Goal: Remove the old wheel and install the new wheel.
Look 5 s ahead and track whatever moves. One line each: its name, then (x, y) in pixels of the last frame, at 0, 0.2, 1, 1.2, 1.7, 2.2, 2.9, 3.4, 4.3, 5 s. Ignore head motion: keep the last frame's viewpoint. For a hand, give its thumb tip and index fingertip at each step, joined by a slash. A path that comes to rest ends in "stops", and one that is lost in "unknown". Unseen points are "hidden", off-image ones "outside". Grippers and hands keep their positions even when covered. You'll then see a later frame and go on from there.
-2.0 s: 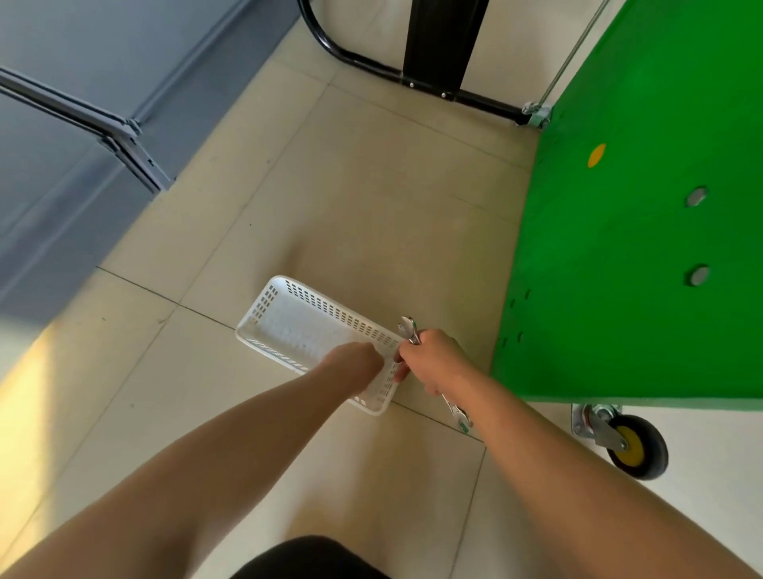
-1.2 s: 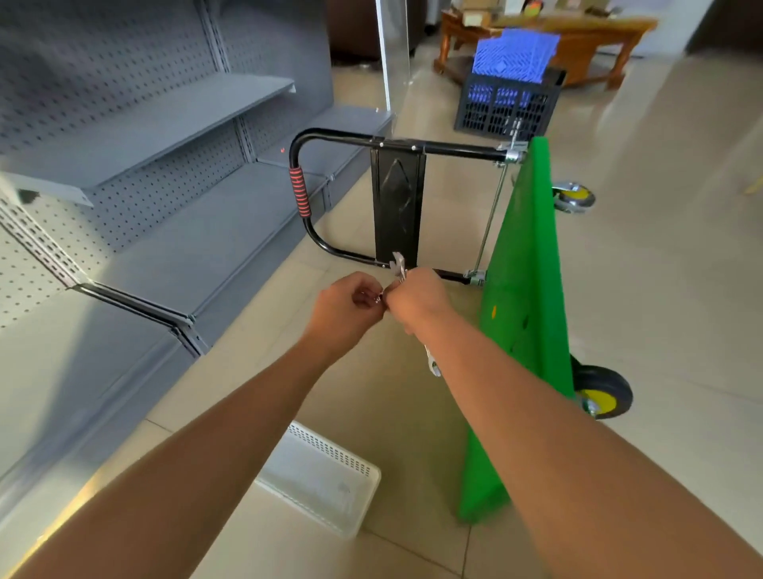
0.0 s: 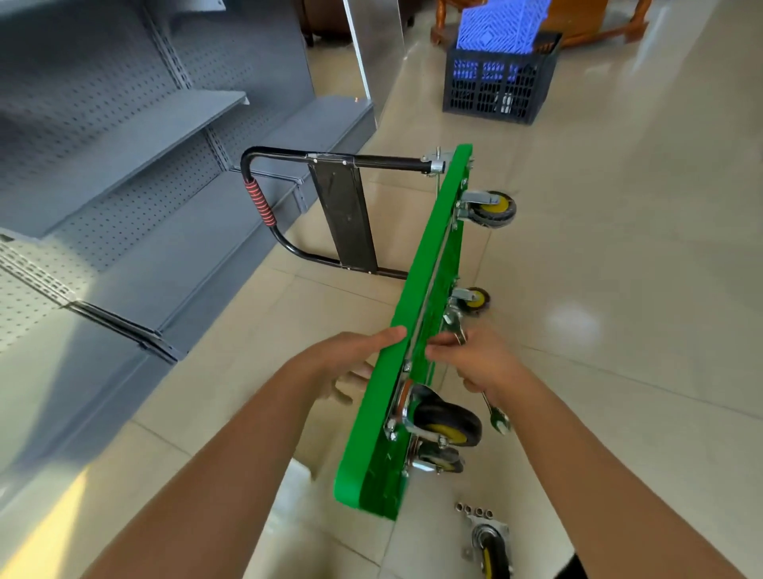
silver open-end wrench: (476, 372) (467, 390) (461, 395) (460, 394) (459, 395) (459, 396) stops
left hand: (409, 332)/(396, 362) (409, 330)/(400, 356) (406, 326)/(404, 353) (410, 324)/(406, 357) (407, 322)/(410, 354) (410, 321)/(409, 352) (407, 324)/(405, 357) stops
right hand: (428, 351)/(431, 347) (423, 372)/(424, 369) (408, 378)/(413, 383) (408, 376)/(413, 378) (408, 378)/(414, 382) (410, 375)/(420, 382) (406, 377)/(416, 384) (408, 378)/(419, 387) stops

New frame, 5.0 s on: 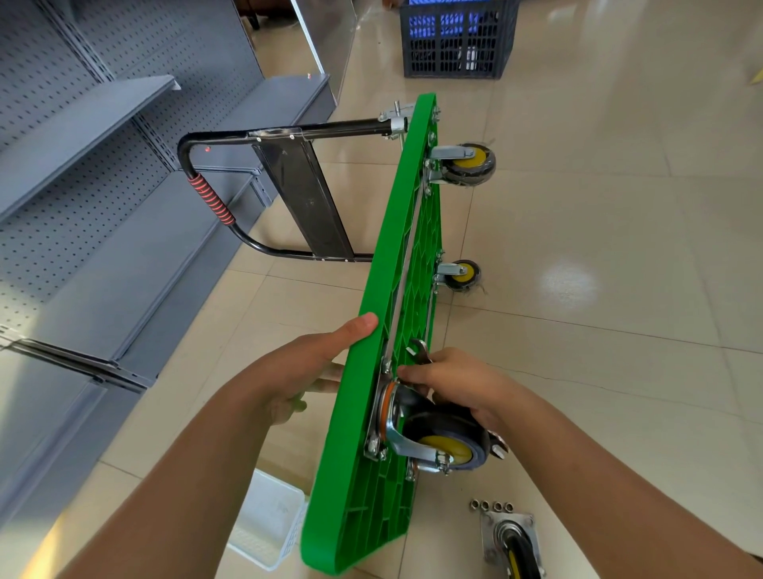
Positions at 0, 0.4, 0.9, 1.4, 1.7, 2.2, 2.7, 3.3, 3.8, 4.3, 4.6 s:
green platform cart: (389, 320) (388, 319) (388, 319) (389, 318) (389, 319) (388, 319) (388, 318) (387, 318) (387, 318) (388, 320) (399, 305)
silver open-end wrench: (457, 399) (456, 400) (454, 402) (453, 401) (453, 403) (451, 403) (450, 402) (442, 399) (443, 395) (445, 375) (457, 278)
left hand: (377, 315)/(382, 357) (379, 312)/(385, 357) (374, 312)/(384, 355) (372, 314)/(382, 357) (372, 315)/(383, 356) (373, 315)/(382, 354) (373, 315)/(383, 354) (377, 310)/(383, 350) (367, 312)/(378, 346) (373, 308)/(381, 347) (395, 335)/(364, 291)
right hand: (393, 372)/(411, 391) (387, 373)/(403, 387) (392, 370)/(407, 392) (391, 375)/(406, 385) (392, 369)/(404, 387) (390, 374)/(398, 393) (391, 373)/(398, 391) (379, 380)/(397, 394) (383, 380)/(401, 394) (404, 347)/(406, 369) (421, 227)/(419, 244)

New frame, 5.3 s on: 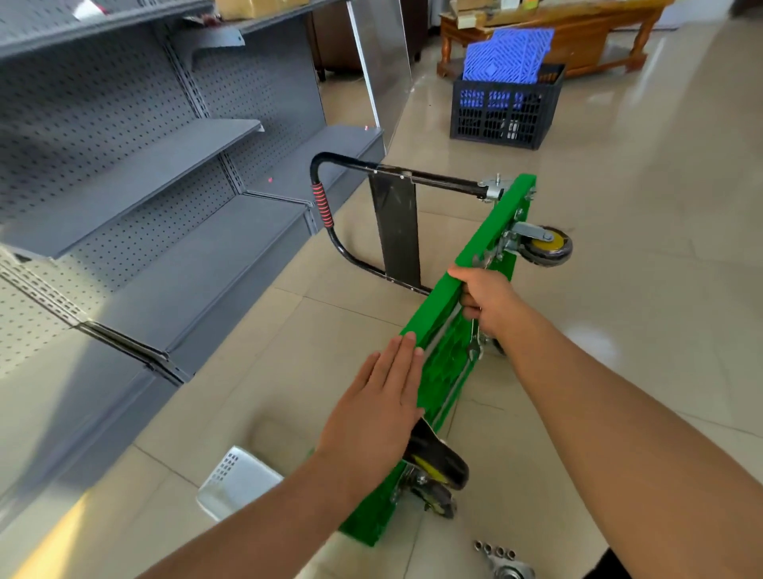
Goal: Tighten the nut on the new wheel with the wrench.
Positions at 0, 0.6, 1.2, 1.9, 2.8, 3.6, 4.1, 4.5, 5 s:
green platform cart: (447, 340) (477, 370) (471, 353) (440, 345) (446, 368) stops
silver open-end wrench: (478, 310) (520, 338) (488, 368) (414, 350) (415, 348) (398, 352) (422, 337) stops
left hand: (416, 401)/(409, 351) (377, 362)/(397, 327) (341, 350)/(339, 305) (337, 316)/(337, 282) (336, 323)/(333, 290) stops
right hand: (447, 270)/(459, 277) (502, 292)/(511, 303) (483, 314)/(482, 338) (385, 340)/(386, 348) (396, 337)/(390, 347) (389, 334)/(385, 352) (401, 324)/(410, 338) (389, 321)/(405, 327) (396, 321)/(414, 335)

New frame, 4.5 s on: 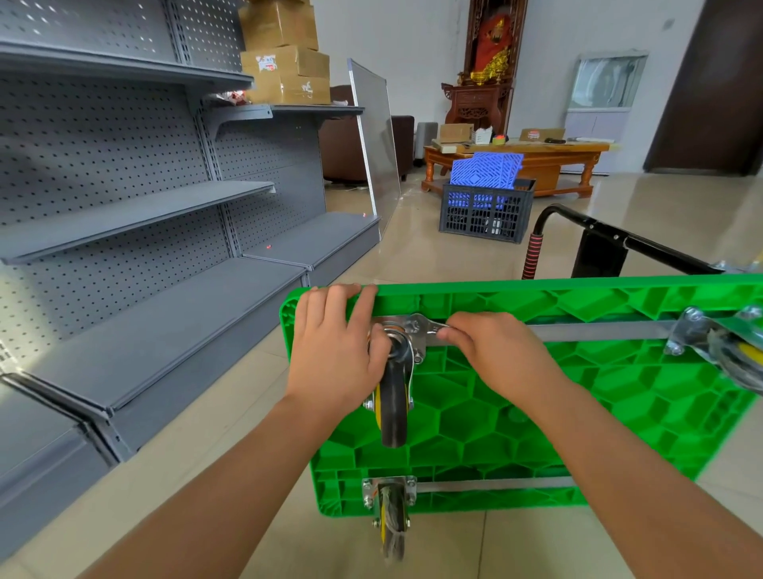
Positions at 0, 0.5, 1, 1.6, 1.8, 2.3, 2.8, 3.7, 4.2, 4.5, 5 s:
silver open-end wrench: (471, 338) (472, 348) (441, 385) (477, 341) (472, 338) (434, 376) (477, 357) (455, 367) (462, 369) (477, 352) (473, 333)
right hand: (437, 330)/(454, 343) (442, 334)/(463, 354) (432, 364)/(427, 397) (447, 332)/(475, 356) (443, 324)/(470, 345) (428, 352)/(419, 384) (469, 351)/(474, 380) (442, 358)/(442, 386) (456, 365)/(461, 397) (468, 346)/(484, 370) (466, 327)/(483, 343)

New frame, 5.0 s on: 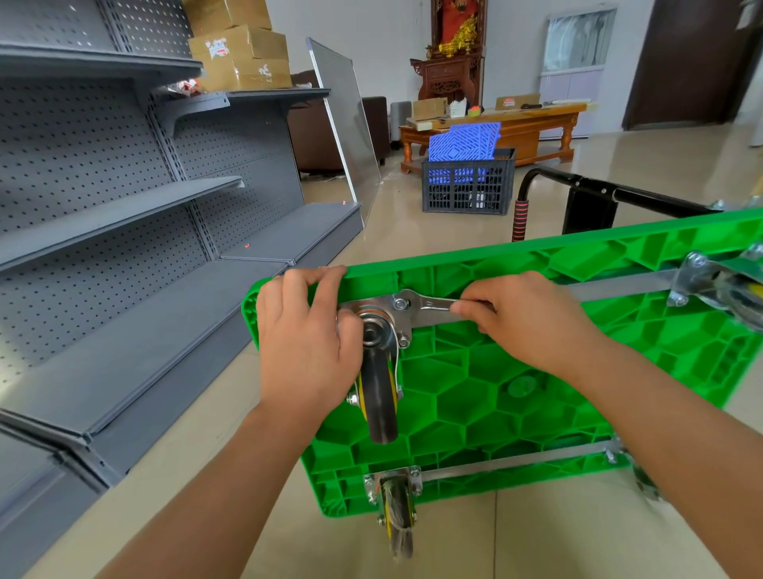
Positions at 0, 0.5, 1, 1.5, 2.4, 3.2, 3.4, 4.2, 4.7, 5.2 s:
silver open-end wrench: (460, 307) (439, 346) (434, 363) (461, 315) (448, 341) (469, 312) (467, 307) (459, 290) (456, 300) (462, 326)
right hand: (451, 300)/(472, 317) (432, 341)/(433, 368) (430, 364)/(422, 390) (449, 309)/(483, 336) (441, 336)/(449, 365) (459, 308)/(474, 326) (456, 305)/(480, 320) (433, 287)/(469, 281) (445, 295)/(483, 309) (455, 320)/(478, 338)

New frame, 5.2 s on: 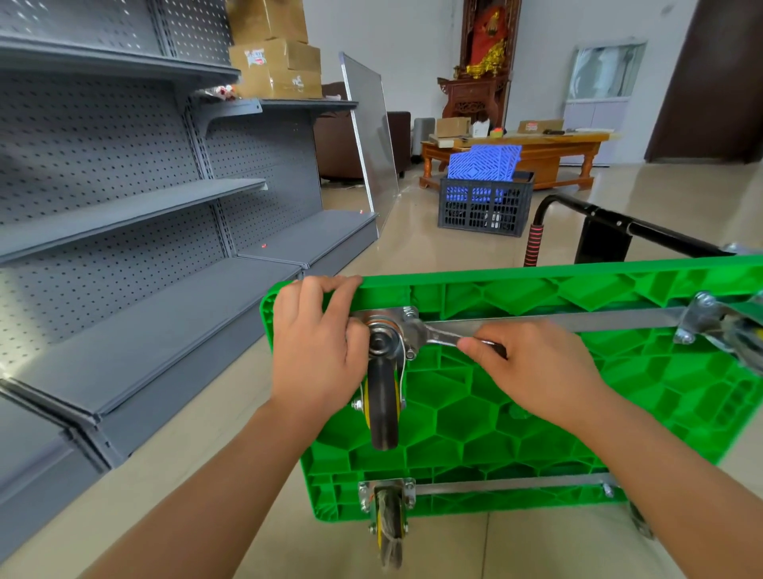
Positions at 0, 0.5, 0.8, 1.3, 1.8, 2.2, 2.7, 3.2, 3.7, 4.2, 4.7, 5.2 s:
silver open-end wrench: (469, 344) (476, 361) (468, 354) (416, 410) (459, 392) (464, 375) (453, 380) (429, 419) (469, 374) (462, 372) (417, 413) (475, 389)
right hand: (462, 337)/(483, 357) (462, 354)/(489, 369) (458, 349)/(485, 362) (409, 411)/(400, 443) (452, 385)/(458, 426) (446, 364)/(486, 392) (445, 375)/(460, 400) (422, 409)/(420, 451) (458, 365)/(483, 388) (453, 368)/(474, 380) (413, 401)/(400, 436) (469, 384)/(480, 415)

